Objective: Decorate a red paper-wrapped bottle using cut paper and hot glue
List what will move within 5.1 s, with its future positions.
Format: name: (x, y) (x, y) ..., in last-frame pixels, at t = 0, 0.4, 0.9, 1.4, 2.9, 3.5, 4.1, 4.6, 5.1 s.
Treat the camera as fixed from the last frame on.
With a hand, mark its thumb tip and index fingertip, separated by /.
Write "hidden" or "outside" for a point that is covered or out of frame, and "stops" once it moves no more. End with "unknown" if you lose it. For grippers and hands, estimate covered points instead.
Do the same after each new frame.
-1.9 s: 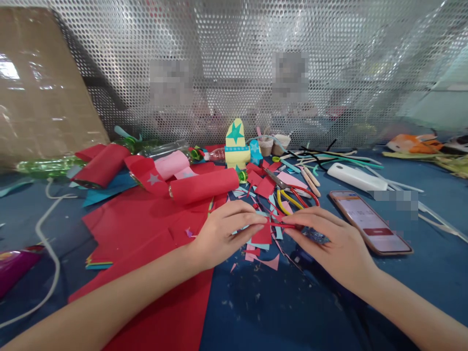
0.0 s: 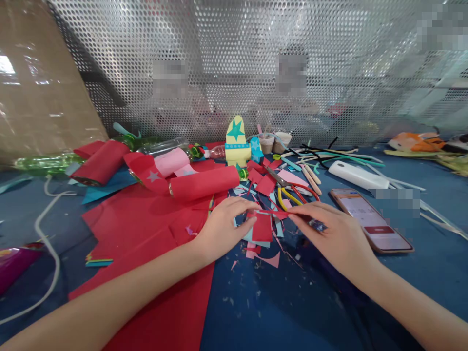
small red paper rectangle: (262, 228) (262, 228) (263, 223) (274, 224) (266, 276) stops
left hand: (258, 219)/(262, 213) (265, 241)/(262, 235) (258, 230)/(260, 234) (264, 225)/(273, 230) (264, 295)/(265, 302) (261, 295)/(268, 303) (264, 289)/(269, 295) (260, 288)/(268, 295) (260, 285)/(263, 291)
right hand: (294, 215)/(287, 213) (297, 211)/(288, 200) (292, 217)/(284, 213) (280, 237)/(275, 219) (277, 280)/(277, 292) (278, 277)/(275, 287) (279, 282)/(275, 291) (275, 279)/(271, 292) (277, 282)/(279, 295)

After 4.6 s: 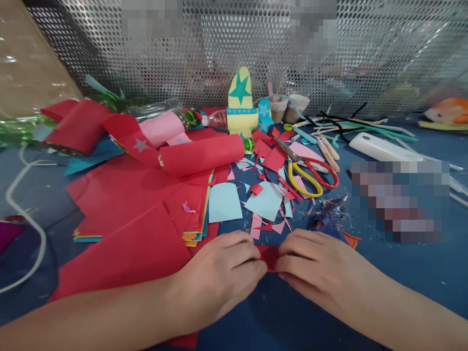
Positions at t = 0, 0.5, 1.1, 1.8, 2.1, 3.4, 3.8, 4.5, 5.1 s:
small red paper rectangle: (269, 257) (272, 258) (272, 258) (274, 249) (261, 226) (257, 218) stops
thin red paper strip: hidden hidden hidden hidden hidden (268, 215) (273, 214) (258, 248) (266, 243)
dark blue hot glue gun: (330, 224) (330, 224) (330, 224) (330, 224) (330, 224) (330, 224) (330, 224) (330, 224) (336, 246)
left hand: (264, 273)/(272, 279) (264, 269)/(267, 273) (265, 267)/(263, 278) (254, 244)/(254, 251) (252, 227)/(249, 221) (257, 234)/(258, 218) (256, 232)/(258, 208) (262, 244)/(257, 244) (258, 239)/(259, 237)
right hand: (282, 263)/(275, 274) (283, 265)/(284, 277) (284, 268)/(283, 276) (291, 237)/(294, 240) (304, 199)/(304, 197) (270, 234)/(274, 242) (274, 228)/(278, 237) (284, 250)/(286, 255) (339, 260)/(342, 234)

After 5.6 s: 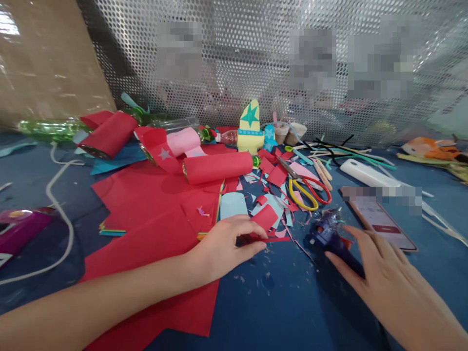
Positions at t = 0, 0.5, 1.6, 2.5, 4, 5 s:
small red paper rectangle: (265, 218) (255, 206) (272, 258) (272, 259) (270, 258) (273, 261)
thin red paper strip: (278, 240) (295, 212) hidden hidden hidden hidden
left hand: (264, 244)/(267, 242) (257, 231)/(262, 226) (273, 275)/(268, 277) (271, 276)/(271, 278) (272, 269)/(269, 275) (271, 271)/(270, 278)

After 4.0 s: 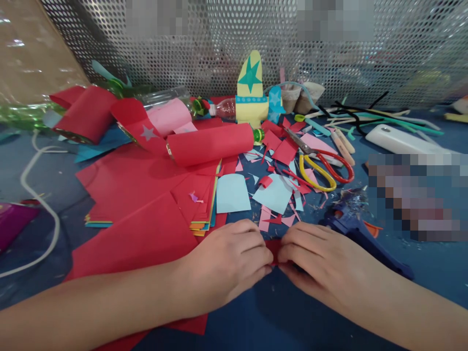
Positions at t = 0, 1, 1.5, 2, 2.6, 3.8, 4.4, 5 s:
right hand: (282, 255)/(280, 265) (286, 259)/(283, 273) (285, 260)/(285, 272) (291, 262)/(285, 271) unknown

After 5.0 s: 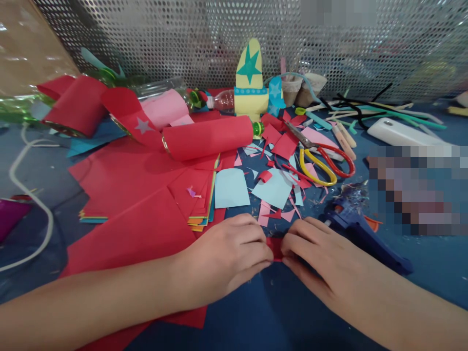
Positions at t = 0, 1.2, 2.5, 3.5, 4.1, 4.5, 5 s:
left hand: (273, 260)/(275, 264) (275, 262)/(272, 262) (275, 265)/(276, 266) (273, 257)/(272, 261) (271, 252)/(265, 259) (268, 253)/(268, 256) (269, 252)/(268, 256)
right hand: (288, 252)/(287, 266) (284, 251)/(287, 264) (299, 258)/(293, 268) (297, 252)/(290, 261) stops

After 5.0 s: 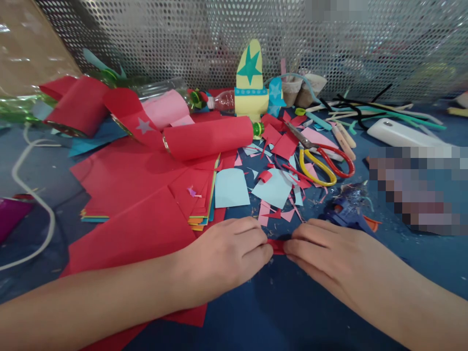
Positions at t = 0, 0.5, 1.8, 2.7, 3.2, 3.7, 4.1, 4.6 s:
small red paper rectangle: (277, 248) (278, 246) (278, 245) (281, 244) (279, 244) (284, 234) (298, 228) (318, 187)
left hand: (269, 251)/(268, 255) (270, 250)/(270, 254) (268, 249)/(269, 250) (268, 247)/(269, 247) (263, 245)/(264, 246) (262, 246)/(269, 235) (286, 273)/(292, 254) (322, 195)/(306, 187)
right hand: (296, 248)/(287, 258) (300, 241)/(292, 257) (298, 247)/(285, 253) (296, 243)/(290, 255) (294, 238)/(293, 252) (294, 239)/(287, 232) (317, 240)/(296, 239) (342, 191)/(314, 195)

